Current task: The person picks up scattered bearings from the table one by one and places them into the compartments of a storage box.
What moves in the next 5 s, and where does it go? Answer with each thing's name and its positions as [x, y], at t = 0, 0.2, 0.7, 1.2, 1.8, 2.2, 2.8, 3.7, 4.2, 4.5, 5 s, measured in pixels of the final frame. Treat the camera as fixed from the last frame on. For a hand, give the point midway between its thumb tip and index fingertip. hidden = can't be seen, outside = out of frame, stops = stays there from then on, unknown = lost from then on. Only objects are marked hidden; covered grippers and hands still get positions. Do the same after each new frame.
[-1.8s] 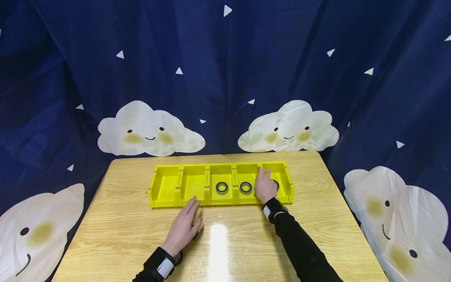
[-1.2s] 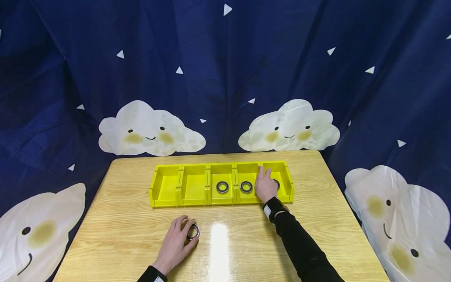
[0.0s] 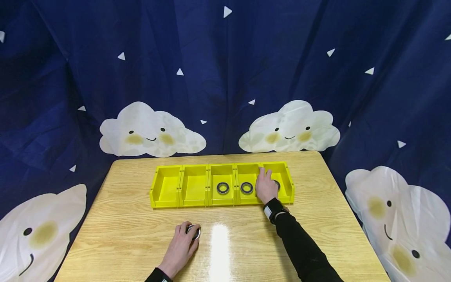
black and silver ring bearing: [193, 232] [194, 232] [194, 231] [195, 227] [194, 217] [193, 209] [194, 199] [195, 186] [197, 183] stops
left hand: [201, 232] [201, 232] [201, 231] [202, 228] [201, 216] [200, 209] [201, 198] [202, 185] [204, 182] [205, 182] [205, 186]

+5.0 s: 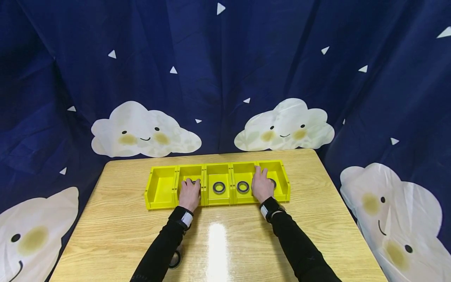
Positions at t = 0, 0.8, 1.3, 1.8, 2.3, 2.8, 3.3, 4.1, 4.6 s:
left hand: [201, 186] [199, 188] [200, 190] [192, 207] [184, 226] [182, 247] [182, 254] stops

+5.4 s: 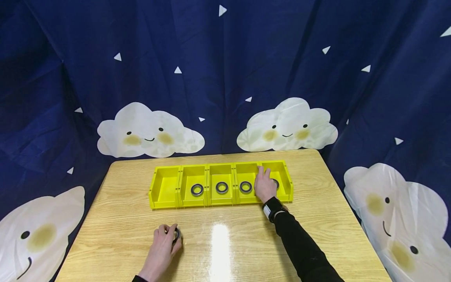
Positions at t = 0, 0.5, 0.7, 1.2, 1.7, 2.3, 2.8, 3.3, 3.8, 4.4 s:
black and silver ring bearing: [173, 234] [168, 222] [166, 217] [165, 206] [166, 198] [167, 192] [166, 187] [166, 185] [168, 186] [169, 189]
left hand: [181, 231] [175, 218] [172, 213] [170, 203] [171, 196] [172, 190] [170, 185] [171, 183] [172, 185] [173, 190]

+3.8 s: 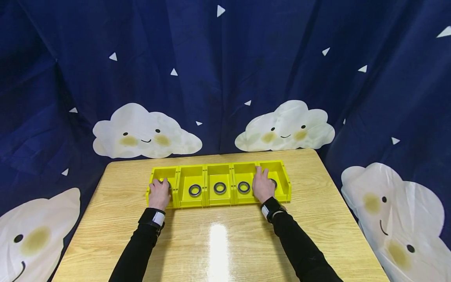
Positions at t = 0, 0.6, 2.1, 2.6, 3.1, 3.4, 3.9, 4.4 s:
left hand: [170, 186] [170, 191] [172, 184] [171, 183] [173, 184] [171, 186] [172, 194] [171, 205]
right hand: [258, 171] [258, 171] [257, 171] [255, 172] [256, 175] [257, 179] [271, 191] [285, 204]

